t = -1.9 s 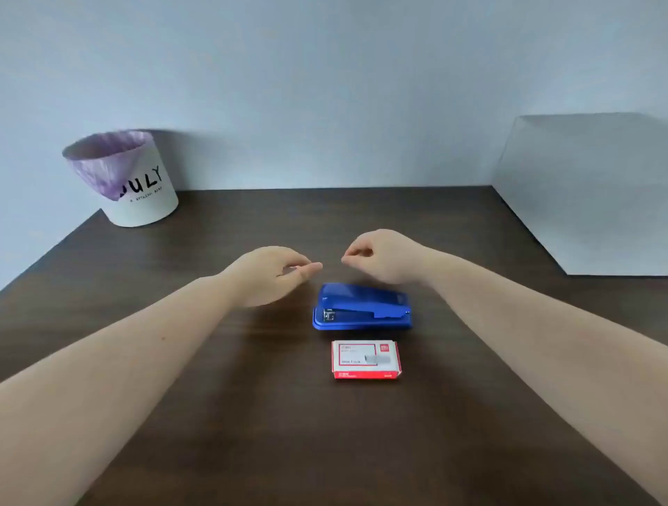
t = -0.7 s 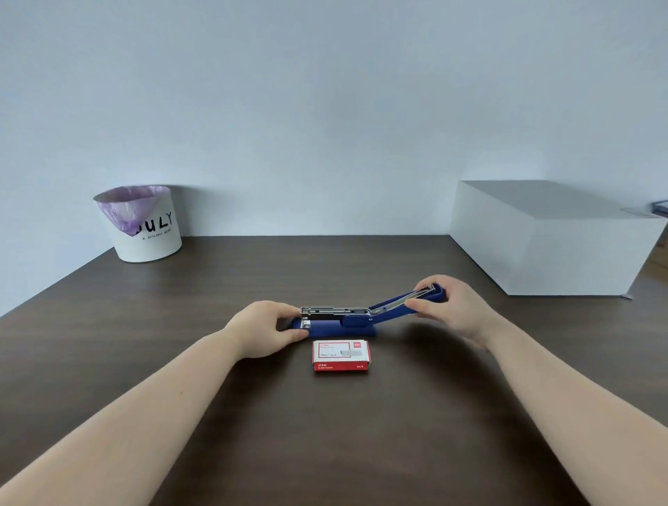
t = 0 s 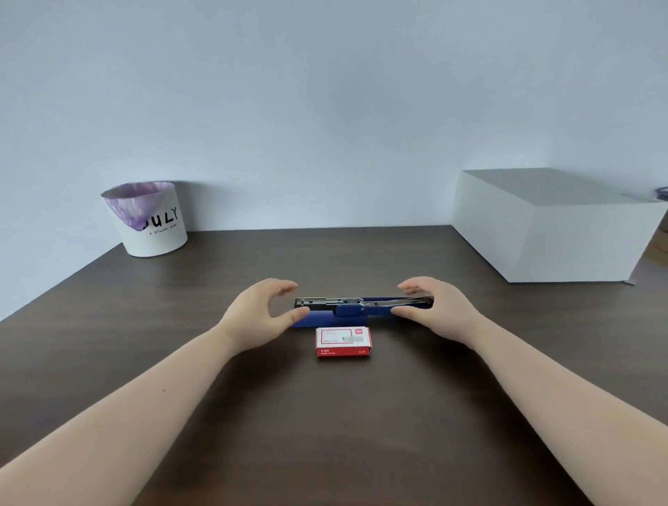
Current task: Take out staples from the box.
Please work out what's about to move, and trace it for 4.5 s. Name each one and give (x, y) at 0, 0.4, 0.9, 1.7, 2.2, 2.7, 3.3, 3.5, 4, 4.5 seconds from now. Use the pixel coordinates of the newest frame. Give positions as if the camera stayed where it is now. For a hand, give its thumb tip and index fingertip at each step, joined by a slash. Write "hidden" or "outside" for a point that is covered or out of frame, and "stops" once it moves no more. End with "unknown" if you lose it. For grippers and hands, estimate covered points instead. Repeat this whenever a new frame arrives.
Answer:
red and white staple box: (343, 341) (344, 337) (344, 316) (319, 316) (323, 300) (325, 317) (321, 324) (320, 319) (316, 313) (326, 327)
silver strip of staples: hidden hidden hidden hidden hidden hidden (354, 335) (377, 285) hidden hidden
left hand: (304, 309)/(297, 287) (354, 350)/(349, 319) (355, 329)/(349, 304) (329, 332)/(326, 306) (330, 311)/(329, 284) (331, 328)/(333, 303) (328, 336)/(329, 307) (327, 332)/(326, 303) (322, 325)/(320, 299) (331, 343)/(330, 312)
right hand: (395, 309)/(398, 292) (376, 297)/(375, 303) (373, 314)/(366, 297) (374, 313)/(374, 307) (369, 313)/(370, 307) (361, 338)/(355, 326) (355, 336)/(350, 331) (381, 289)/(371, 273) (363, 314)/(359, 310) (359, 327)/(360, 329)

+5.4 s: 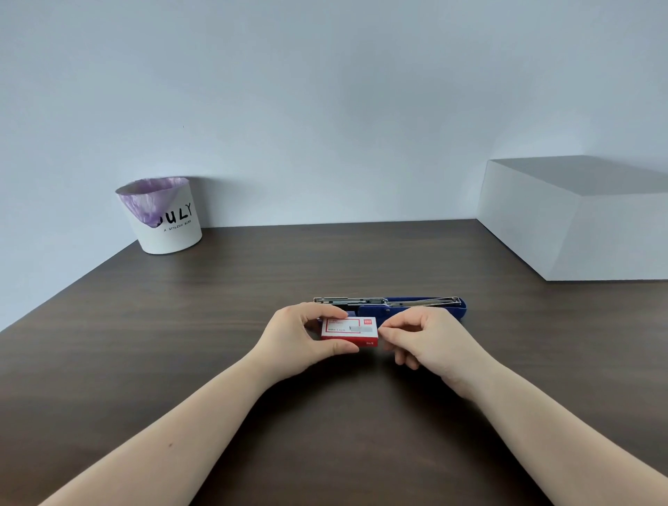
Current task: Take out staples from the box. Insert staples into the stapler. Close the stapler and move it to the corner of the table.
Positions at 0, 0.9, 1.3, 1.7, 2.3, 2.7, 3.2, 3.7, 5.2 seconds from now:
blue stapler: (380, 309) (380, 309) (380, 309) (380, 309) (380, 309) (380, 309) (380, 309) (380, 309) (348, 302)
red and white staple box: (350, 330) (347, 354) stops
silver strip of staples: hidden (410, 319) (386, 295) (366, 285) (356, 295) (354, 298) hidden hidden hidden
left hand: (358, 349)/(352, 315) (354, 372)/(350, 335) (354, 370)/(350, 327) (303, 304)/(310, 286) (332, 323)/(324, 313) (332, 324)/(325, 310) (331, 323)/(323, 308) (331, 324)/(324, 310) (331, 323)/(323, 315)
right hand: (384, 331)/(376, 336) (404, 328)/(398, 318) (377, 310)/(374, 295) (358, 288)/(358, 286) (347, 298)/(345, 295) (345, 300)/(344, 297) (370, 292)/(368, 297) (346, 298)/(338, 308) (342, 280)/(337, 267)

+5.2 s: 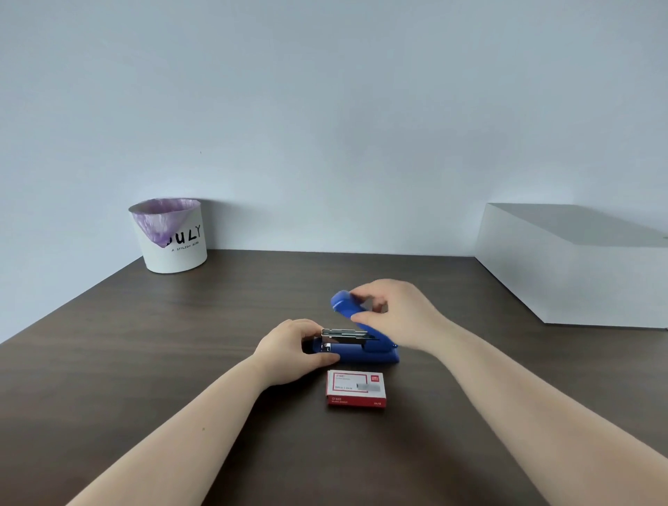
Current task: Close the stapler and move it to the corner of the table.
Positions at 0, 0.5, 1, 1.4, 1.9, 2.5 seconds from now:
blue stapler: (360, 336) (354, 339) (355, 329) (396, 311) (461, 268) (472, 254)
left hand: (338, 355)/(330, 346) (329, 355)/(332, 327) (313, 300)/(315, 317) (360, 277)/(353, 292) (399, 264)/(391, 275) (414, 263)/(406, 272)
right hand: (353, 313)/(347, 299) (362, 340)/(360, 323) (373, 332)/(376, 325) (411, 314)/(420, 313) (469, 274)/(478, 279) (483, 264)/(488, 262)

